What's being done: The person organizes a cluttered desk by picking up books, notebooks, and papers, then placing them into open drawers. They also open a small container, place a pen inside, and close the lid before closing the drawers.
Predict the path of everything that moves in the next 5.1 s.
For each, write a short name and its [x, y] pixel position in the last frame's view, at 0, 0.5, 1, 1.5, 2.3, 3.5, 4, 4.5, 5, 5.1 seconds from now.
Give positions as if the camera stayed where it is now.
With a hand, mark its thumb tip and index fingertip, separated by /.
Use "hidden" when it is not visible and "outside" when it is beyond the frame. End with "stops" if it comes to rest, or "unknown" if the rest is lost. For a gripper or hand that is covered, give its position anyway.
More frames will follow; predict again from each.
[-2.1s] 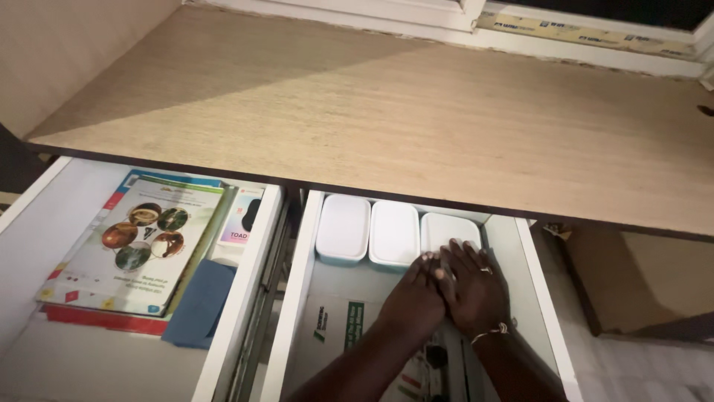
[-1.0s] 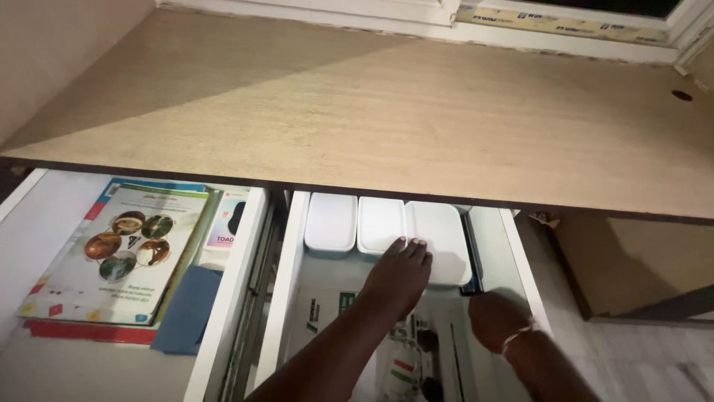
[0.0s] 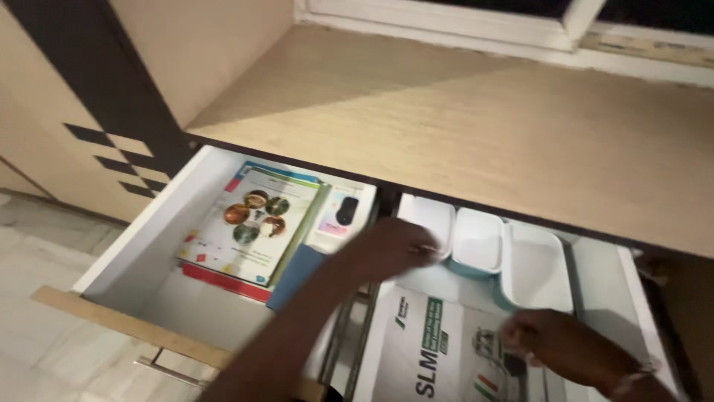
white drawer with wooden front (books inside): [223, 274] [223, 274] [223, 274] [223, 274] [223, 274] [223, 274] [223, 274] [223, 274] [225, 249] [225, 248]
blue pouch: [295, 275] [299, 273] [291, 259] [293, 268] [280, 261] [234, 242] stops
stack of books with picture cover: [250, 227] [250, 227] [250, 227] [250, 227] [250, 227] [222, 218] [190, 215] [137, 179] stops
left hand: [435, 260]/[434, 250] [278, 307]/[279, 240] [285, 301]/[290, 257] [313, 271]/[313, 253] [305, 315]/[326, 258] [225, 249]/[231, 220] [229, 289]/[238, 231] [216, 269]/[210, 253] [150, 237]/[136, 198] [155, 230]/[140, 191]
right hand: [512, 329]/[511, 344] [423, 168]/[433, 143] [419, 166]/[426, 141] [421, 169]/[428, 142] [424, 169]/[434, 145] [430, 164]/[437, 145] [432, 172]/[437, 150] [424, 176]/[433, 150] [341, 175]/[379, 162] [301, 181]/[348, 151]

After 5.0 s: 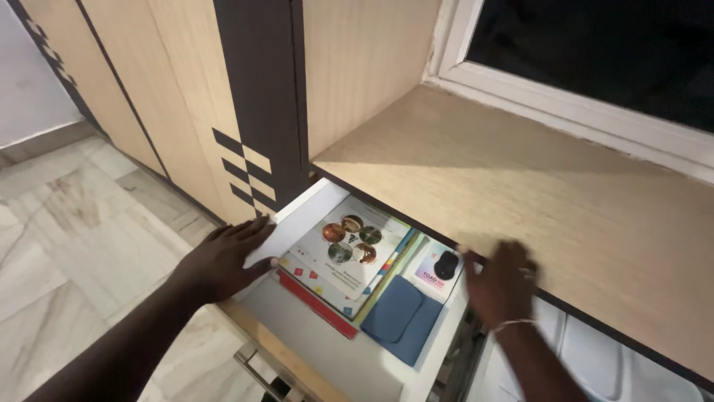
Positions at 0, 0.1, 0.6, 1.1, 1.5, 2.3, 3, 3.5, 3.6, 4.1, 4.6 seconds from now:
white drawer with wooden front (books inside): [340, 299] [342, 299] [361, 277] [375, 249] [385, 236] [383, 242] [395, 239] stops
white drawer with wooden front (containers inside): [586, 374] [586, 374] [586, 374] [586, 374] [586, 374] [586, 374] [586, 374] [586, 374] [586, 374] outside outside
left hand: [276, 264]/[272, 223] [282, 258]/[277, 217] [324, 224]/[316, 182] [346, 200]/[333, 159] [360, 182]/[351, 156] [365, 185]/[352, 155] [379, 214]/[360, 158] [495, 276]/[459, 219] [534, 300]/[488, 234] [586, 341]/[529, 259] [586, 326]/[554, 258]
right hand: [462, 252]/[503, 248] [423, 248]/[477, 230] [425, 255]/[483, 241] [419, 251]/[477, 242] [417, 298]/[475, 239] [439, 280]/[471, 245] [460, 265]/[477, 245] [677, 353]/[681, 320] outside outside outside

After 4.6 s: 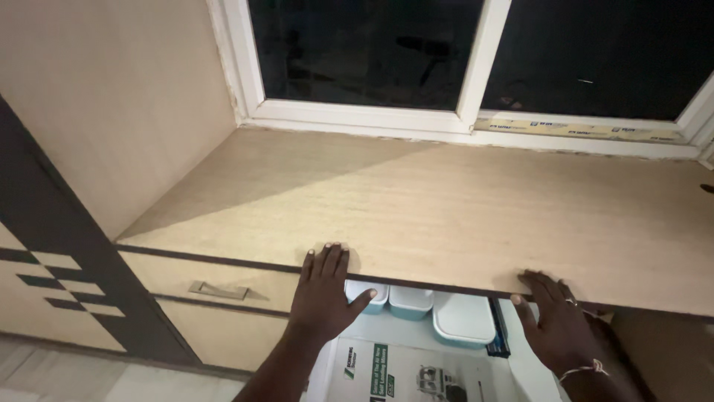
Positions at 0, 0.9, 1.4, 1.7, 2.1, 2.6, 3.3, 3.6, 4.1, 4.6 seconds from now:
white drawer with wooden front (containers inside): [424, 363] [423, 352] [421, 355] [433, 349] [436, 347] [431, 342] [434, 342] [431, 336] [436, 336] [433, 330]
left hand: [374, 294]/[342, 250] [374, 281]/[343, 243] [371, 272]/[343, 243] [376, 280]/[350, 247] [369, 265]/[351, 246] [367, 259]/[346, 242] [372, 266]/[348, 234] [378, 285]/[355, 240] [373, 357]/[361, 265] [378, 327]/[363, 266]
right hand: [515, 296]/[525, 275] [520, 288]/[526, 279] [527, 296]/[526, 283] [526, 291]/[531, 280] [518, 298]/[527, 279] [510, 349]/[527, 280] [515, 383]/[529, 284] [511, 374]/[528, 286] [511, 367]/[525, 280] [501, 339]/[525, 285]

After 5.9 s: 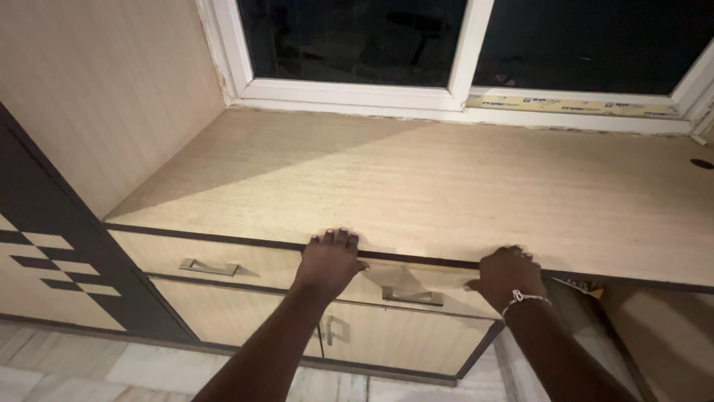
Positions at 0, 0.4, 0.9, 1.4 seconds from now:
left hand: [366, 267]/[351, 234] [364, 265]/[346, 240] [365, 255]/[346, 244] [359, 172]/[340, 146]
right hand: [466, 290]/[498, 270] [464, 283]/[485, 262] [460, 265]/[500, 257] [449, 204]/[483, 191]

